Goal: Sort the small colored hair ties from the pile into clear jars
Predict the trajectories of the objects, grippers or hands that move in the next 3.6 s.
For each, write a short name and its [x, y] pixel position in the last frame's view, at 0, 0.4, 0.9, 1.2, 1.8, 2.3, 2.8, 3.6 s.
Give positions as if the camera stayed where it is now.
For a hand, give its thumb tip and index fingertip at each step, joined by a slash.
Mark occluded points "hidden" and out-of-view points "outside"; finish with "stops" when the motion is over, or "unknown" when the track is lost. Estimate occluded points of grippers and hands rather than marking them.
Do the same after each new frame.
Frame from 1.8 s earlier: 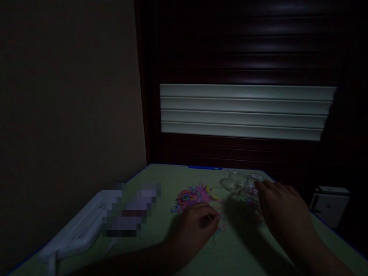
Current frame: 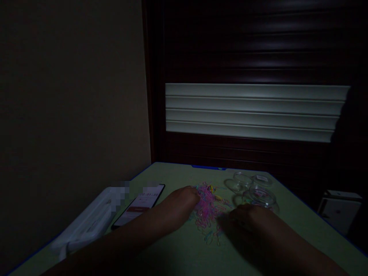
purple hair tie: hidden hidden [207, 194] [220, 208] [225, 215] [225, 217] hidden hidden
left hand: [196, 205]/[200, 209] [197, 201]/[199, 205] [205, 196]/[209, 198] [220, 212]/[223, 215] [223, 219]/[226, 220] [224, 221]/[228, 222] [221, 219]/[227, 223] [221, 222]/[227, 226]
right hand: [235, 222]/[238, 238] [233, 220]/[239, 238] [236, 218]/[238, 234] [232, 215]/[234, 227] [233, 219]/[225, 219] [235, 220]/[225, 220] unknown

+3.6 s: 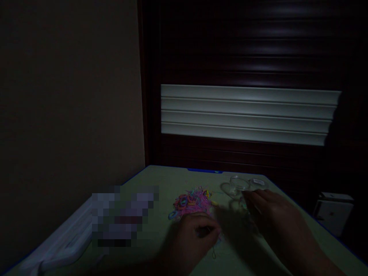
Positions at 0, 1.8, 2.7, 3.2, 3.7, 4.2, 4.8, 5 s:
purple hair tie: hidden hidden [220, 228] [222, 232] [225, 232] [230, 214] [257, 196] [258, 198]
left hand: [217, 231]/[224, 235] [185, 197]/[186, 203] [217, 225]/[222, 229] [220, 231]/[226, 233] [222, 235]/[228, 235] [221, 234]/[227, 236] stops
right hand: [255, 205]/[245, 205] [233, 232]/[235, 248] [225, 234]/[224, 236] [229, 229]/[221, 233] [233, 232]/[222, 235] [240, 215]/[229, 214] [266, 202]/[260, 203] [272, 205]/[264, 205]

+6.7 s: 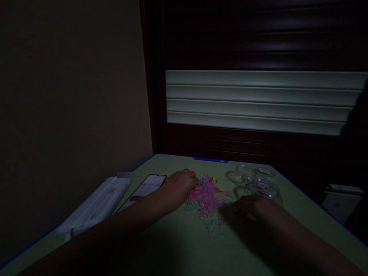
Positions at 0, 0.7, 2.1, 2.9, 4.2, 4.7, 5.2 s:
coral pink hair tie: hidden hidden [227, 205] [228, 209] [267, 181] hidden hidden
left hand: [193, 185]/[197, 188] [195, 186]/[196, 191] [226, 208]/[230, 209] [226, 214]/[233, 212] [224, 213]/[231, 216] [224, 214]/[231, 216] [221, 210]/[225, 215]
right hand: [236, 215]/[237, 226] [237, 213]/[237, 226] [235, 210]/[234, 217] [238, 214]/[232, 220] [282, 191]/[274, 191] [270, 192]/[259, 186] [238, 212]/[238, 223]

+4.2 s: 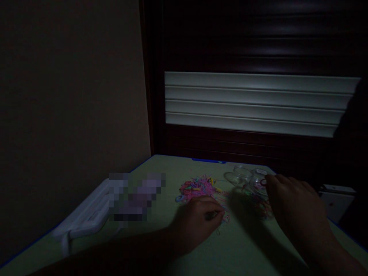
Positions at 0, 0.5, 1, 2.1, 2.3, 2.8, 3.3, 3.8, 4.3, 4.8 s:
left hand: [222, 213]/[228, 216] [221, 214]/[228, 217] [219, 210]/[223, 216] [192, 188]/[196, 190] [192, 188]/[195, 190] [193, 187]/[194, 191] [193, 187]/[194, 189] [192, 184]/[194, 186] [203, 188]/[206, 190] [221, 211]/[225, 209]
right hand: [277, 191]/[271, 191] [267, 192]/[256, 187] [236, 213]/[236, 223] [233, 212]/[236, 226] [232, 211]/[235, 227] [232, 213]/[236, 228] [231, 213]/[236, 228] [231, 212]/[238, 229] [233, 212]/[237, 227] [237, 205]/[234, 212]

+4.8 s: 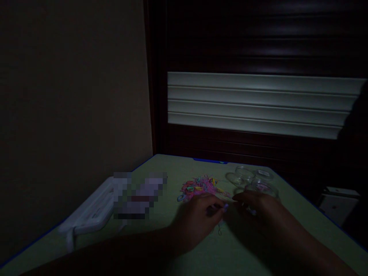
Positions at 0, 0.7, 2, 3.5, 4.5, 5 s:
purple hair tie: [226, 206] [229, 212] [266, 186] hidden hidden hidden
left hand: [222, 211]/[227, 210] [226, 217]/[232, 217] [225, 217]/[229, 221] [190, 185]/[192, 188] [192, 188]/[190, 193] [192, 188]/[191, 190]
right hand: [239, 205]/[236, 213] [238, 216]/[229, 220] [279, 194]/[269, 194] [236, 213]/[240, 230] stops

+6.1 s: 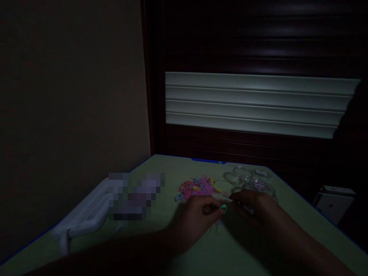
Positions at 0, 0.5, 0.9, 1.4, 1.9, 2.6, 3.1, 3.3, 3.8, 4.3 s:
green hair tie: [224, 208] [225, 209] [226, 212] [227, 207] [258, 180] hidden hidden hidden hidden hidden
left hand: [223, 212]/[225, 212] [224, 213]/[226, 211] [225, 216]/[226, 216] [225, 217]/[227, 217] [224, 216]/[226, 218] [223, 216]/[226, 219] [220, 204]/[221, 207] [200, 191]/[201, 196] [178, 196]/[178, 198] [176, 198]/[176, 201]
right hand: [235, 205]/[231, 211] [234, 214]/[225, 215] [235, 215]/[228, 218] [239, 212]/[231, 216] [269, 187]/[265, 191] [257, 190]/[249, 187] [235, 214]/[236, 226] [233, 214]/[237, 229] stops

